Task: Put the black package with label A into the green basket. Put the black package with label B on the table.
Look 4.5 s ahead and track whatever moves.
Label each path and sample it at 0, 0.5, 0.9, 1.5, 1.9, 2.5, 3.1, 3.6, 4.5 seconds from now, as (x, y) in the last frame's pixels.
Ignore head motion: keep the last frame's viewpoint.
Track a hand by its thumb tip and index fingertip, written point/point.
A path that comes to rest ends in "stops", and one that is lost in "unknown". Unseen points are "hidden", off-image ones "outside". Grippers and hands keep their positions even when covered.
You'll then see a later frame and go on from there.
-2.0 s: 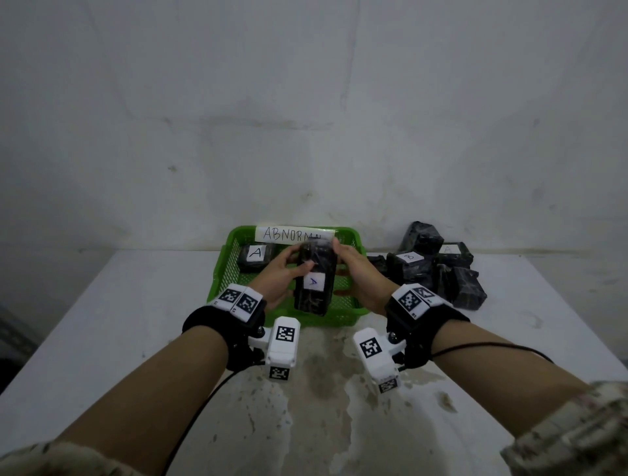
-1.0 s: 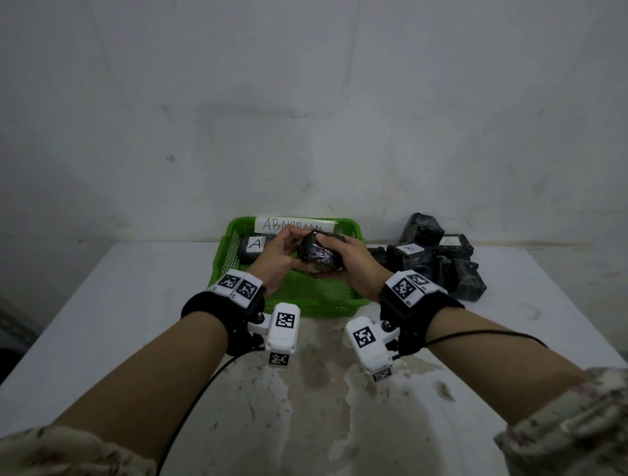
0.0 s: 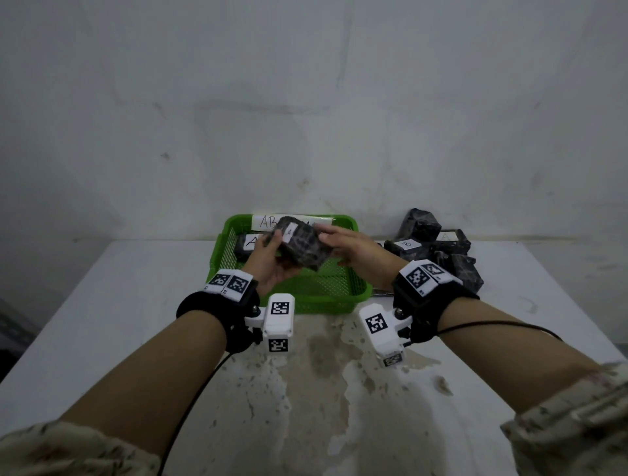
long black package with small label A: (299, 243) (304, 243) (306, 243) (295, 246) (299, 243) (299, 248) (282, 242) stops
black package with label B: (419, 225) (419, 225) (419, 225) (419, 225) (419, 225) (419, 225) (419, 225) (419, 221) (373, 220)
left hand: (281, 232)/(286, 234) (284, 235)/(297, 242) (288, 236)/(299, 245) (281, 246)/(265, 251) (245, 233)/(221, 236) (245, 246)/(214, 246) (325, 230)/(311, 231) (368, 242)/(357, 235) (356, 201)/(354, 197)
right hand: (320, 234)/(312, 225) (314, 232)/(315, 236) (311, 245)/(315, 232) (320, 234)/(315, 237) (309, 240)/(318, 241) (301, 249)/(309, 255) (376, 213)/(381, 207) (405, 226)/(419, 210) (390, 204)/(380, 195)

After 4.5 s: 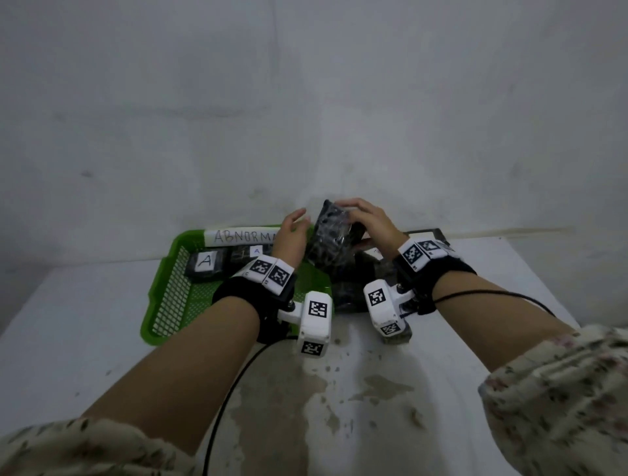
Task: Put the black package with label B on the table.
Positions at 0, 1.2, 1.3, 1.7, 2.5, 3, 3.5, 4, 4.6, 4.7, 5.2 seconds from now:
black package with label B: (330, 236) (261, 279) (260, 277) (262, 275) (259, 278) (260, 287) (264, 287) (265, 275) (257, 268) stops
left hand: (306, 217)/(307, 209) (251, 266)/(241, 242) (244, 261)/(237, 243) (248, 259)/(248, 245) (241, 261)/(260, 266) (244, 262)/(264, 272) (245, 256)/(252, 258) (247, 264)/(254, 249) (244, 272)/(243, 250) (244, 274)/(242, 252) (245, 278)/(234, 252)
right hand: (345, 218)/(334, 207) (260, 261)/(287, 241) (258, 266)/(287, 242) (255, 274)/(281, 245) (267, 267)/(298, 232) (263, 253)/(264, 254) (255, 266)/(287, 241) (253, 266)/(286, 243) (247, 287)/(273, 243) (250, 289)/(269, 245) (250, 292)/(279, 242)

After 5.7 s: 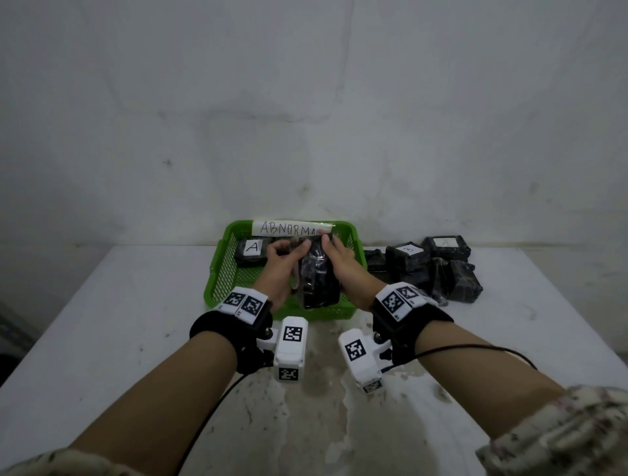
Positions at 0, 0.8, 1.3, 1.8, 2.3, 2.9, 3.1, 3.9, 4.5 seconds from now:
black package with label B: (317, 271) (318, 263) (313, 262) (307, 259) (311, 257) (310, 271) (317, 274) (315, 266) (308, 259)
left hand: (308, 244)/(294, 244) (311, 245)/(300, 236) (309, 247)/(299, 237) (306, 247)/(300, 234) (298, 256)/(280, 235) (304, 247)/(304, 246) (306, 249)/(311, 249) (304, 254)/(307, 244) (303, 261)/(300, 247)
right hand: (316, 226)/(320, 229) (317, 242)/(311, 239) (304, 271)/(305, 246) (306, 270)/(303, 243) (309, 252)/(320, 226) (327, 247)/(326, 238) (316, 239)/(307, 249) (314, 256)/(307, 249) (310, 261)/(303, 249)

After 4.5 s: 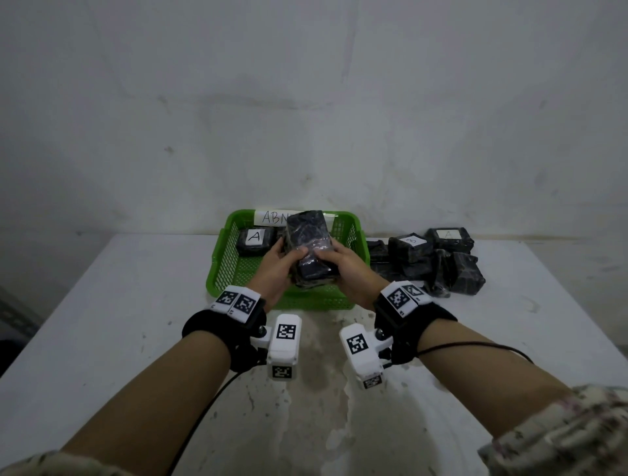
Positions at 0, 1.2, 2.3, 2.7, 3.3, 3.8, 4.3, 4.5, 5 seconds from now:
black package with label B: (311, 248) (317, 265) (328, 262) (323, 260) (325, 253) (318, 261) (317, 281) (315, 316) (291, 335)
left hand: (306, 250)/(303, 236) (311, 253)/(306, 251) (321, 250)/(329, 239) (321, 236)/(327, 230) (315, 252)/(318, 230) (287, 237)/(295, 231) (275, 267)/(285, 262) (305, 295)/(306, 291) (302, 339)/(275, 324)
right hand: (313, 250)/(306, 238) (319, 250)/(321, 229) (343, 251)/(332, 263) (326, 247)/(334, 231) (324, 246)/(327, 240) (314, 272)/(331, 242) (328, 289)/(324, 255) (325, 309)/(317, 269) (301, 309)/(319, 310)

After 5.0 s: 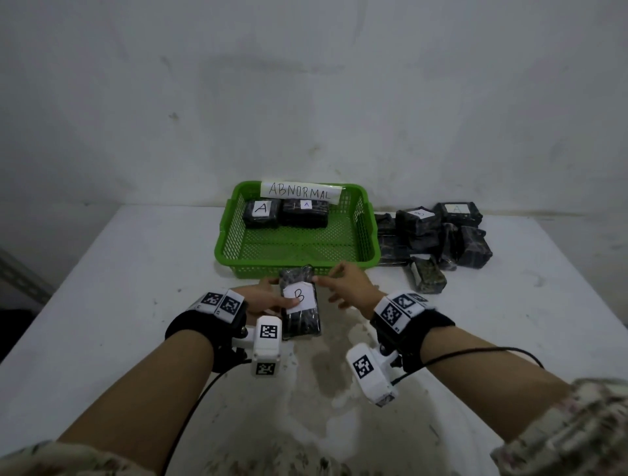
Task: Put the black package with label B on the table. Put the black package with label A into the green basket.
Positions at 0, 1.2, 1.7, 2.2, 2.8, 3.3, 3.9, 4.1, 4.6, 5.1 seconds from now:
black package with label B: (299, 301) hidden hidden hidden (309, 275) stops
small dark package with label A: (427, 274) (433, 256) (435, 252) (381, 231) (348, 227) (346, 220) (334, 219) (331, 220) (336, 215) (338, 215)
left hand: (310, 305)/(283, 292) (372, 262)/(359, 250) (365, 264)/(361, 263) (358, 220)/(356, 218) (335, 217)/(330, 209) (336, 232)/(330, 205) (326, 205)/(313, 209) (318, 212)/(312, 213) (326, 211)/(323, 208) (327, 221)/(322, 210)
right hand: (309, 277)/(326, 278) (407, 273)/(419, 257) (421, 250)/(422, 246) (370, 238)/(364, 222) (345, 218)/(332, 215) (339, 227)/(333, 212) (354, 219)/(352, 202) (352, 214)/(357, 199) (334, 219)/(327, 212) (329, 233)/(328, 213)

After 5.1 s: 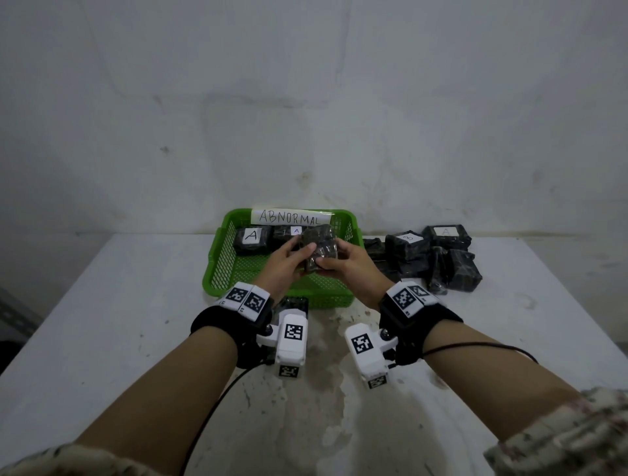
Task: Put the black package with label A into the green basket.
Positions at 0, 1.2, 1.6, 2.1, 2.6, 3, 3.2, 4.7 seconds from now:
left hand: (313, 250)/(309, 239) (306, 238)/(317, 241) (320, 244)/(316, 236) (314, 246)/(312, 235) (315, 248)/(309, 235) (306, 248)/(292, 239) (300, 228)/(299, 238) (312, 250)/(312, 238)
right hand: (315, 262)/(315, 242) (321, 242)/(325, 238) (325, 238)/(322, 238) (321, 252)/(322, 233) (312, 265)/(326, 227) (322, 238)/(332, 223) (330, 235)/(321, 226) (314, 258)/(324, 228)

